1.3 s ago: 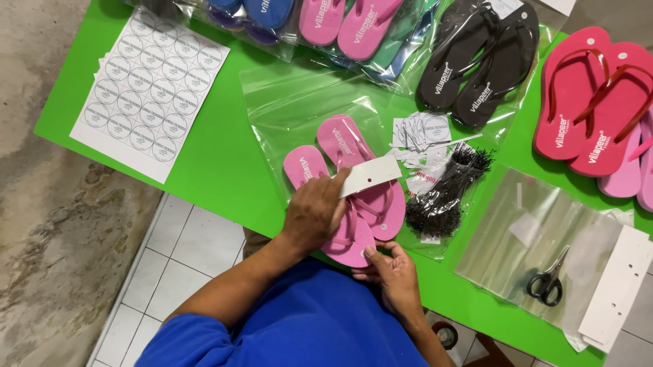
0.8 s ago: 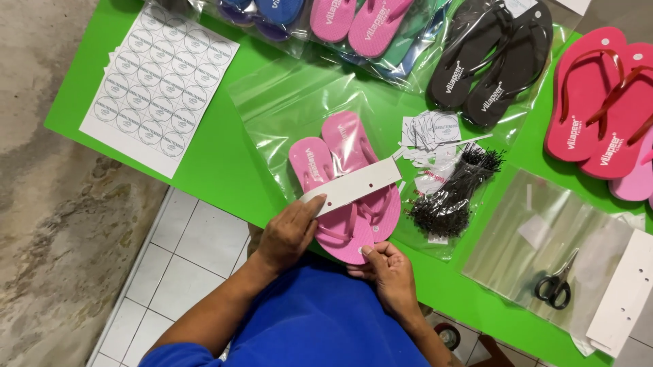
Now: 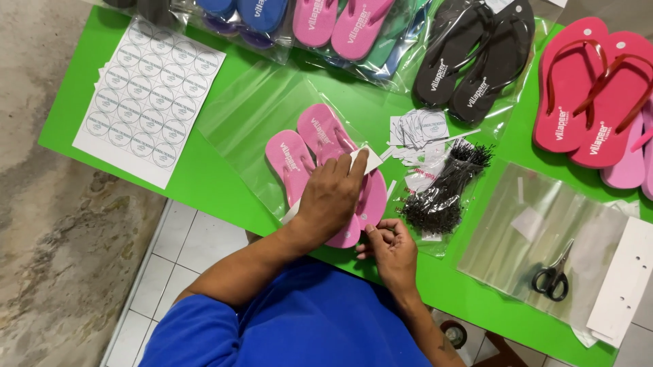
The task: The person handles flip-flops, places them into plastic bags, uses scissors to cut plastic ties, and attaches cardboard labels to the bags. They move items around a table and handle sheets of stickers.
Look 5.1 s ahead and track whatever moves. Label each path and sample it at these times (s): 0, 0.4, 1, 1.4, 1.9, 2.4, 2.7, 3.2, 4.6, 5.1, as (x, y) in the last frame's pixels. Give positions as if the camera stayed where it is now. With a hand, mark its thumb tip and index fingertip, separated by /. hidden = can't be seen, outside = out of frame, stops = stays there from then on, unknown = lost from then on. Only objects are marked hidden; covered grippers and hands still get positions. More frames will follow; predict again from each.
pink flip-flop: (310, 188) (319, 186) (324, 199) (301, 191) (298, 165) (291, 154) (293, 157) (291, 150) (270, 158) (270, 159)
pink flip-flop: (344, 163) (348, 154) (330, 142) (330, 142) (340, 152) (336, 145) (332, 140) (323, 130) (309, 132) (307, 133)
clear plastic bag with white header: (286, 143) (290, 139) (308, 155) (305, 160) (309, 158) (306, 154) (306, 154) (303, 151) (296, 156) (294, 157)
left hand: (351, 176)/(364, 151) (356, 177)/(357, 170) (366, 198)/(372, 180) (363, 221)/(370, 201) (359, 232)/(375, 216) (352, 220)/(362, 198) (350, 228)/(368, 213) (321, 231)/(342, 210) (321, 193)/(292, 151) (316, 206)/(284, 163)
right hand: (370, 227)/(373, 227) (385, 211)/(386, 211) (365, 234)/(366, 232) (345, 233)/(348, 246) (356, 235)/(360, 244) (363, 216)/(374, 221) (363, 213)/(373, 219) (350, 223)/(363, 222) (327, 223)/(330, 192) (321, 221)/(318, 208)

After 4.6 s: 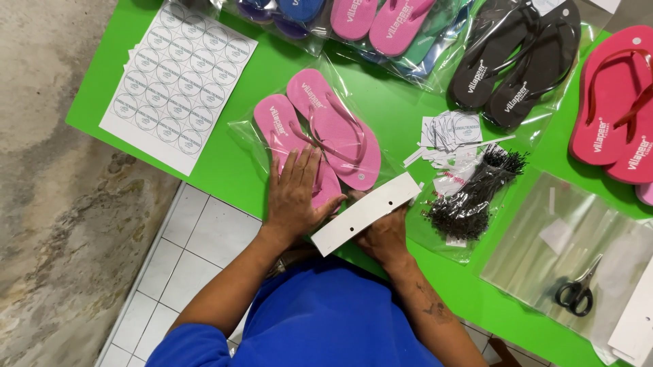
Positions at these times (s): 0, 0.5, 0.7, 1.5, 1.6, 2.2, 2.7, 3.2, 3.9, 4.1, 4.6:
left hand: (346, 193)/(319, 149) (339, 206)/(310, 160) (342, 206)/(311, 160) (331, 242)/(307, 186) (336, 268)/(318, 215) (363, 247)/(358, 226) (452, 166)/(466, 153) (469, 151)/(478, 123) (471, 145)/(468, 126) (471, 146)/(479, 120) (472, 152)/(481, 138)
right hand: (347, 223)/(353, 192) (343, 221)/(340, 207) (345, 215)/(341, 202) (363, 232)/(359, 199) (374, 243)/(375, 215) (382, 198)/(386, 208) (452, 263)/(445, 263) (458, 274)/(452, 268) stops

